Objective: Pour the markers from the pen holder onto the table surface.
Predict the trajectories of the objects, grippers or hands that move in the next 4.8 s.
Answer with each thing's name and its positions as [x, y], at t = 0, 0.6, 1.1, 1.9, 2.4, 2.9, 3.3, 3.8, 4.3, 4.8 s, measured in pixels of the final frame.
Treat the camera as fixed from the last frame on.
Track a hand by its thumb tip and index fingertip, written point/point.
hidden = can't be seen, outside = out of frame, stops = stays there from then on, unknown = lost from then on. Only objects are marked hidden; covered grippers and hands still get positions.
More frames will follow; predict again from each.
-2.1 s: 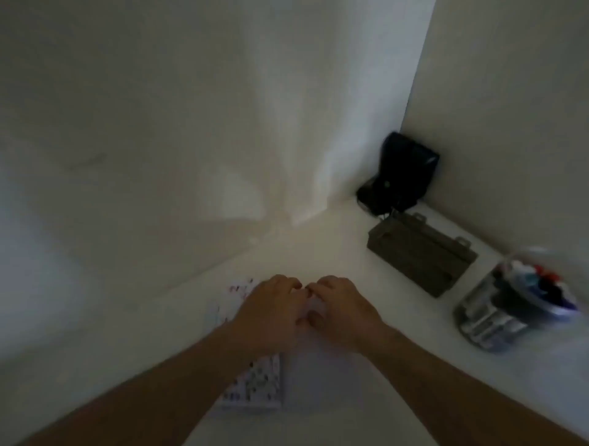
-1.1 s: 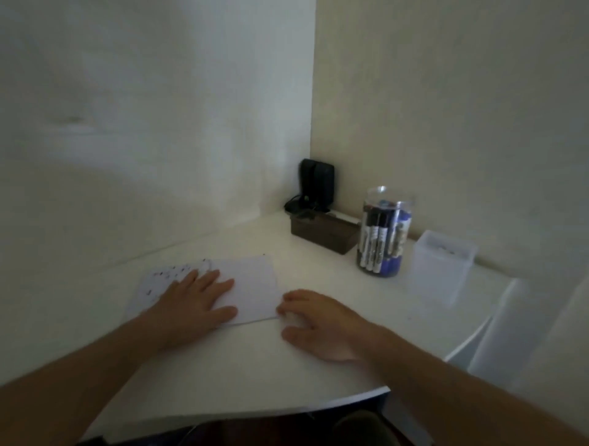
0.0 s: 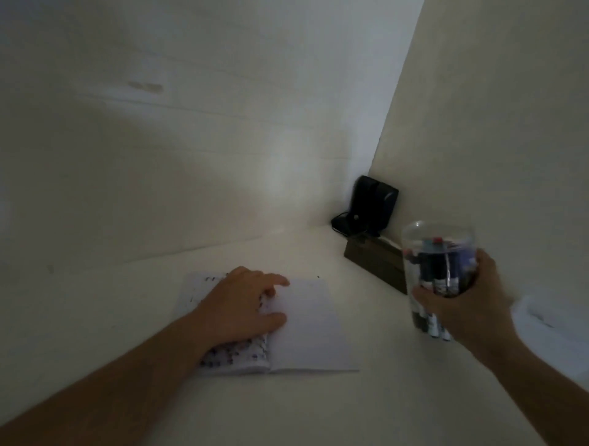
clear plastic pen holder: [440, 279] [318, 253] [328, 248] [384, 255] [351, 231] [355, 224] [371, 225] [363, 221] [409, 257] [451, 268]
bunch of assorted markers: [442, 285] [282, 267] [280, 262] [276, 264] [264, 264] [269, 262] [262, 262] [267, 263] [272, 263] [274, 257]
left hand: [286, 317]/[289, 283] [272, 296]/[245, 235] [259, 285]/[242, 244] [258, 293]/[262, 249] [267, 296]/[261, 243] [269, 297]/[261, 244] [270, 297]/[260, 243] [270, 298]/[262, 247] [277, 298]/[258, 244] [271, 313]/[270, 264]
right hand: [411, 295]/[445, 262] [323, 286]/[293, 228] [336, 280]/[311, 226] [390, 289]/[373, 228] [365, 261]/[332, 214] [364, 257]/[333, 213] [382, 249]/[346, 209] [373, 248]/[350, 194] [389, 298]/[420, 239] [428, 270]/[478, 263]

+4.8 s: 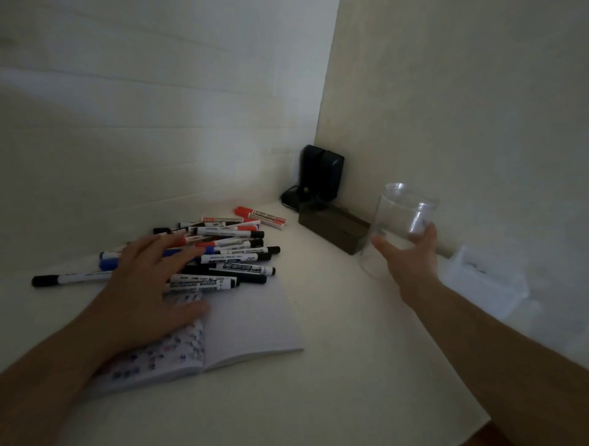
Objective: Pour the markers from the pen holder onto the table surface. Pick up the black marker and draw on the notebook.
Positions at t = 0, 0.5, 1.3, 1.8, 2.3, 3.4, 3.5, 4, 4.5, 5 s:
clear plastic pen holder: [399, 230] [387, 236] stops
open lined notebook: [202, 317] [202, 317] [202, 317] [202, 317] [206, 324] [209, 366] stops
black marker with white barcode barrel: [195, 285] [192, 288] [206, 283] [215, 279] [218, 321] [209, 251] [230, 250] [252, 270] [289, 251] [270, 264]
black marker cap: hidden hidden hidden hidden hidden hidden hidden hidden [202, 287] [191, 298]
left hand: [206, 306]/[204, 251] [201, 299]/[199, 285] [226, 290]/[237, 275] [202, 280]/[213, 283] [209, 314]/[218, 320] [198, 260]/[210, 263] [222, 259]/[233, 253] [245, 289]/[246, 256] [209, 291]/[218, 275] [219, 308]/[217, 289]
right hand: [375, 235]/[421, 222] [483, 289]/[496, 263] [203, 282]/[198, 260] [255, 246]/[237, 281] [240, 253]/[224, 296] [242, 273]/[235, 265] [230, 274]/[227, 258] [231, 255]/[218, 254] [258, 256]/[265, 256] [245, 278]/[251, 274]

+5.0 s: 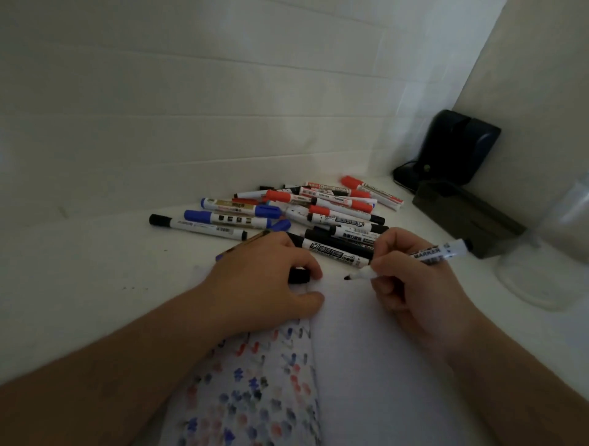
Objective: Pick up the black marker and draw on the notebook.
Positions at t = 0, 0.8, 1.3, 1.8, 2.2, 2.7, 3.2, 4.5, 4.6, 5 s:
black marker with white barcode barrel: [410, 260] [364, 260] [368, 259] [371, 257] [364, 259] [364, 260] [366, 258] [378, 232] [377, 231] [357, 240]
black marker cap: [298, 275] [297, 279] [298, 280] [298, 279] [298, 280] [298, 280] [298, 280] [308, 221] [315, 225] hidden
left hand: [330, 297]/[327, 272] [331, 303]/[321, 272] [332, 305]/[320, 274] [333, 306]/[319, 269] [331, 308]/[316, 270] [330, 307]/[316, 269] [333, 306]/[316, 267] [296, 210]/[314, 218] [303, 217]/[319, 225] [306, 216]/[308, 234]
right hand: [371, 269]/[380, 267] [333, 264]/[349, 271] [337, 263]/[355, 271] [338, 259]/[352, 266] [329, 259]/[342, 266] [331, 262]/[344, 269] [332, 258]/[346, 266] [385, 230]/[393, 237] [385, 231]/[393, 237] [362, 238]/[354, 237]

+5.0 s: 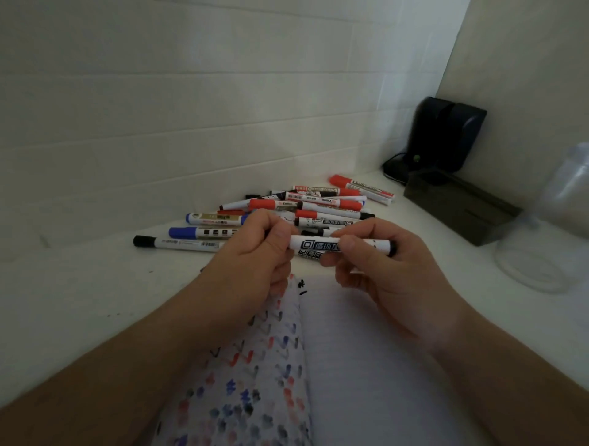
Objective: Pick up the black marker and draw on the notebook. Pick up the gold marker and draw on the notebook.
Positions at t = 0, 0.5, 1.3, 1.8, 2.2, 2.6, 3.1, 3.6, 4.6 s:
black marker with white barcode barrel: [331, 246] [347, 252] outside outside [555, 238] stops
gold and black marker with blue ends: [248, 245] [248, 245] [248, 247] [248, 248] [251, 220] [356, 257] [353, 234] [363, 258] [358, 258]
black marker cap: hidden hidden outside [579, 231] [566, 276] stops
blue marker cap: hidden hidden hidden [267, 236] [275, 207] [413, 239] [328, 279] hidden hidden
left hand: [285, 223]/[290, 241] [309, 240]/[315, 254] [274, 253]/[292, 244] [257, 259]/[258, 237] [242, 226]/[258, 201] [347, 268]/[366, 243] [321, 236]/[331, 238] [326, 267]/[345, 250] [327, 303]/[301, 274]
right hand: [342, 241]/[335, 240] [366, 256]/[362, 264] outside [506, 235]/[507, 217] [321, 258]/[316, 252] [369, 218]/[345, 241] [320, 257]/[326, 246] [335, 240]/[342, 249] [328, 261]/[337, 265]

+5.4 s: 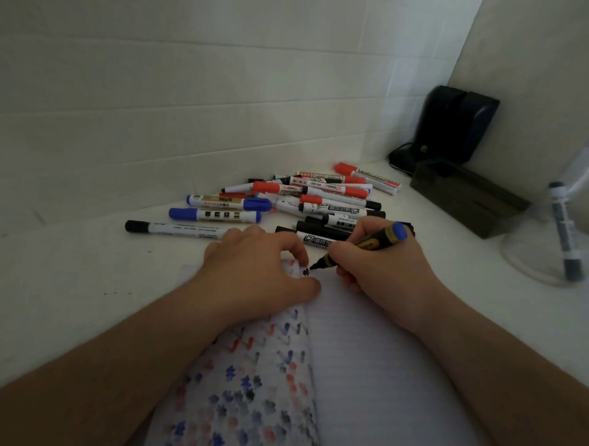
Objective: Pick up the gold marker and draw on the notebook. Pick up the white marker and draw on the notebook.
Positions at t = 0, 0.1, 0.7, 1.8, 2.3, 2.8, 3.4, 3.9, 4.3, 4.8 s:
gold and black marker with blue ends: [361, 247] [359, 248] [365, 247] [386, 228] [365, 232] [339, 233] [469, 187] hidden hidden hidden
slim white marker with black ends: [178, 230] [178, 230] [178, 230] [178, 230] [178, 230] [178, 230] [178, 230] [187, 235] [294, 210] [370, 239]
blue marker cap: hidden hidden hidden [281, 225] [300, 235] [292, 218] [450, 170] hidden hidden hidden
black marker cap: [137, 226] [137, 226] [137, 226] [137, 226] [137, 226] [137, 226] [137, 226] [185, 246] [251, 273] hidden
left hand: [325, 282]/[306, 260] [325, 283]/[305, 261] [326, 282]/[305, 260] [296, 239]/[294, 209] [304, 239]/[315, 234] [298, 219]/[312, 218] [243, 213]/[254, 202] [202, 247]/[198, 231] [298, 182]/[323, 193] [340, 237]/[374, 219]
right hand: [334, 250]/[346, 256] [334, 253]/[345, 256] [337, 251]/[349, 256] [354, 220]/[367, 224] [378, 225]/[359, 222] [343, 238]/[339, 229] [481, 202]/[479, 187] [449, 202]/[478, 174] [315, 223]/[306, 196] [357, 205]/[321, 209]

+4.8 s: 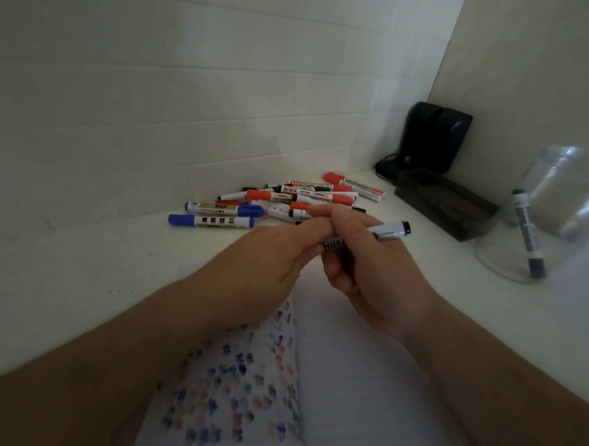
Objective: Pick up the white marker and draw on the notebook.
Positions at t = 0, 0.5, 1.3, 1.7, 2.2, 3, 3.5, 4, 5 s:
slim white marker with black ends: [348, 239] [344, 238] [358, 237] [356, 242] [348, 242] [353, 242] [350, 245] [362, 236] [341, 228]
left hand: [321, 237]/[351, 222] [321, 246]/[344, 228] [322, 289]/[300, 260] [320, 292]/[292, 257] [322, 291]/[294, 259] [322, 290]/[294, 259] [322, 290]/[294, 259] [282, 237]/[289, 210] [291, 241]/[302, 215]
right hand: [335, 208]/[304, 212] [337, 212]/[315, 198] [325, 237]/[332, 244] [332, 248]/[331, 252] [321, 255]/[328, 258] [325, 254]/[333, 258] [321, 254]/[331, 258] [331, 240]/[341, 234] [347, 221]/[339, 226]

